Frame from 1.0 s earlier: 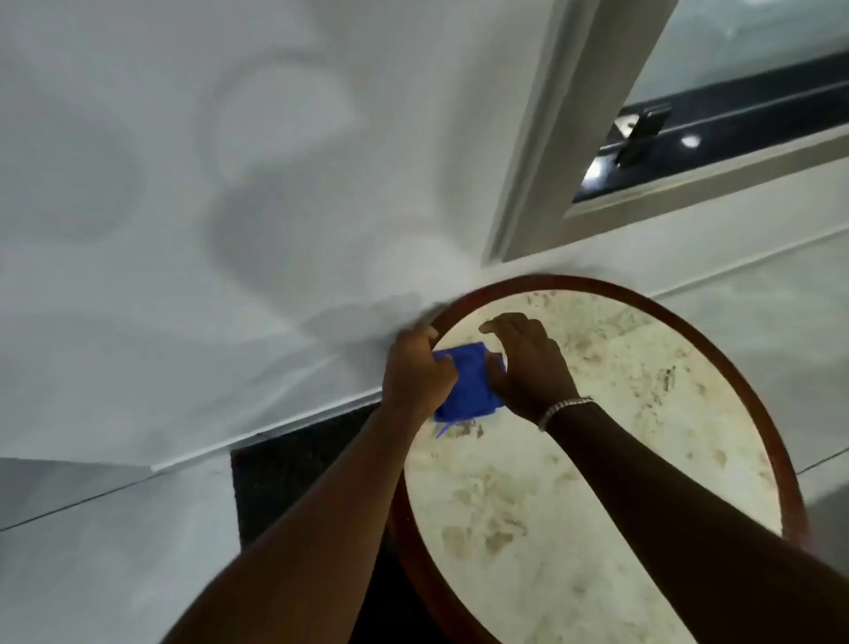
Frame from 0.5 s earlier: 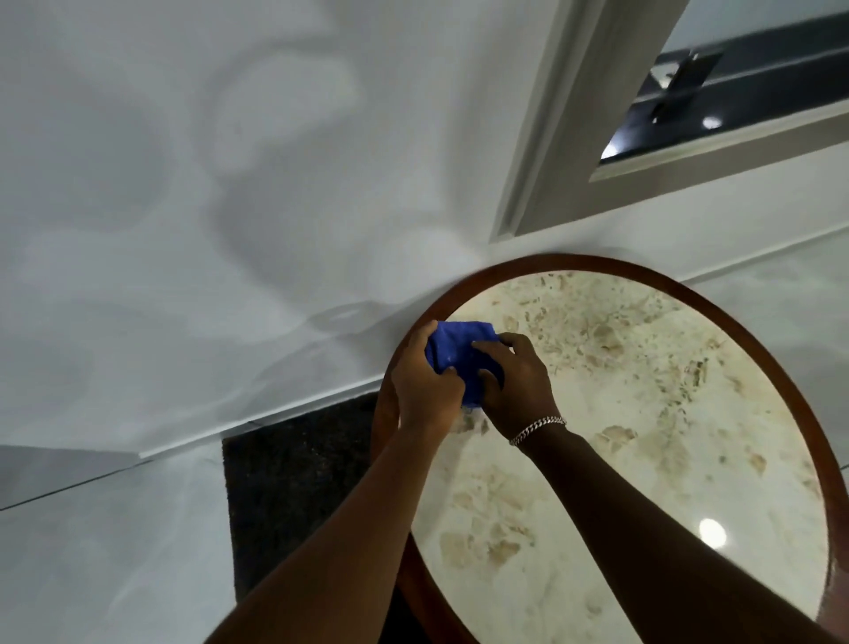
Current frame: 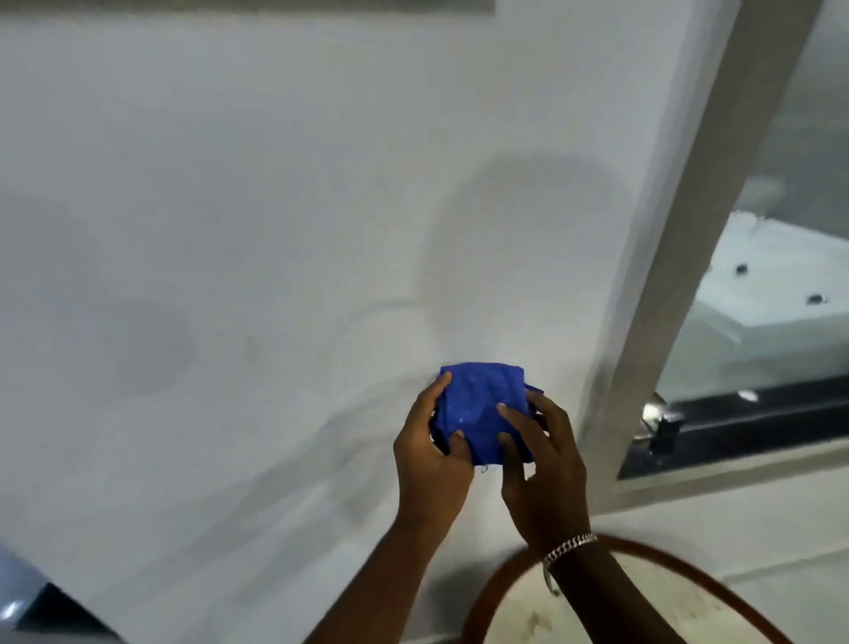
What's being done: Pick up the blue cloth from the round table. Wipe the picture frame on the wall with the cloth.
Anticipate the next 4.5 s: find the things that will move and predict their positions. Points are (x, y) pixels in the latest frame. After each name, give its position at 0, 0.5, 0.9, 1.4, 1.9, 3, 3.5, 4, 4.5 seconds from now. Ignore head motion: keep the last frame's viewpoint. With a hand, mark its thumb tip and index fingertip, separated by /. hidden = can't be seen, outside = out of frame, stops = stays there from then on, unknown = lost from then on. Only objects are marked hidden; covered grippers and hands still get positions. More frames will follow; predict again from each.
blue cloth: (484, 412) (424, 25) outside outside outside outside outside outside outside
left hand: (457, 436)/(447, 379) (371, 57)/outside outside outside outside outside outside outside outside
right hand: (504, 437)/(505, 408) (463, 64)/(474, 0) outside outside outside outside outside outside outside

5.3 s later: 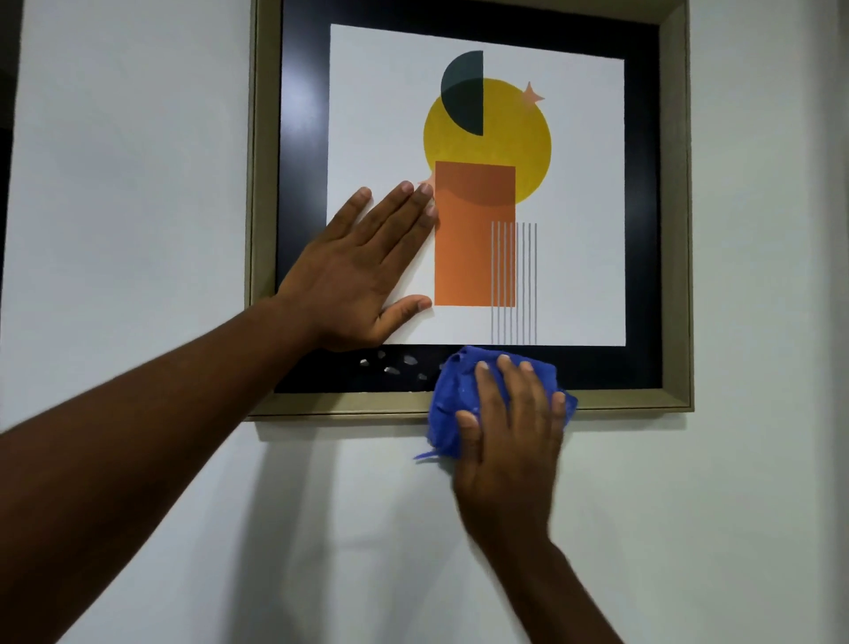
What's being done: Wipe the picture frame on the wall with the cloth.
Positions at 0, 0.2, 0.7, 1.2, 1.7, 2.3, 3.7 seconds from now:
blue cloth: (496, 401) (488, 394) (448, 394) (403, 408) (339, 404) (511, 414) outside
left hand: (427, 296)/(426, 205) (426, 275)/(425, 182) (423, 268)/(420, 176) (418, 269)/(415, 179) (414, 269)/(411, 180) (412, 267)/(407, 184) outside
right hand: (479, 400)/(497, 362) (470, 400)/(489, 363) (427, 399)/(452, 361) (381, 413)/(391, 372) (297, 420)/(312, 382) (483, 421)/(488, 382) outside

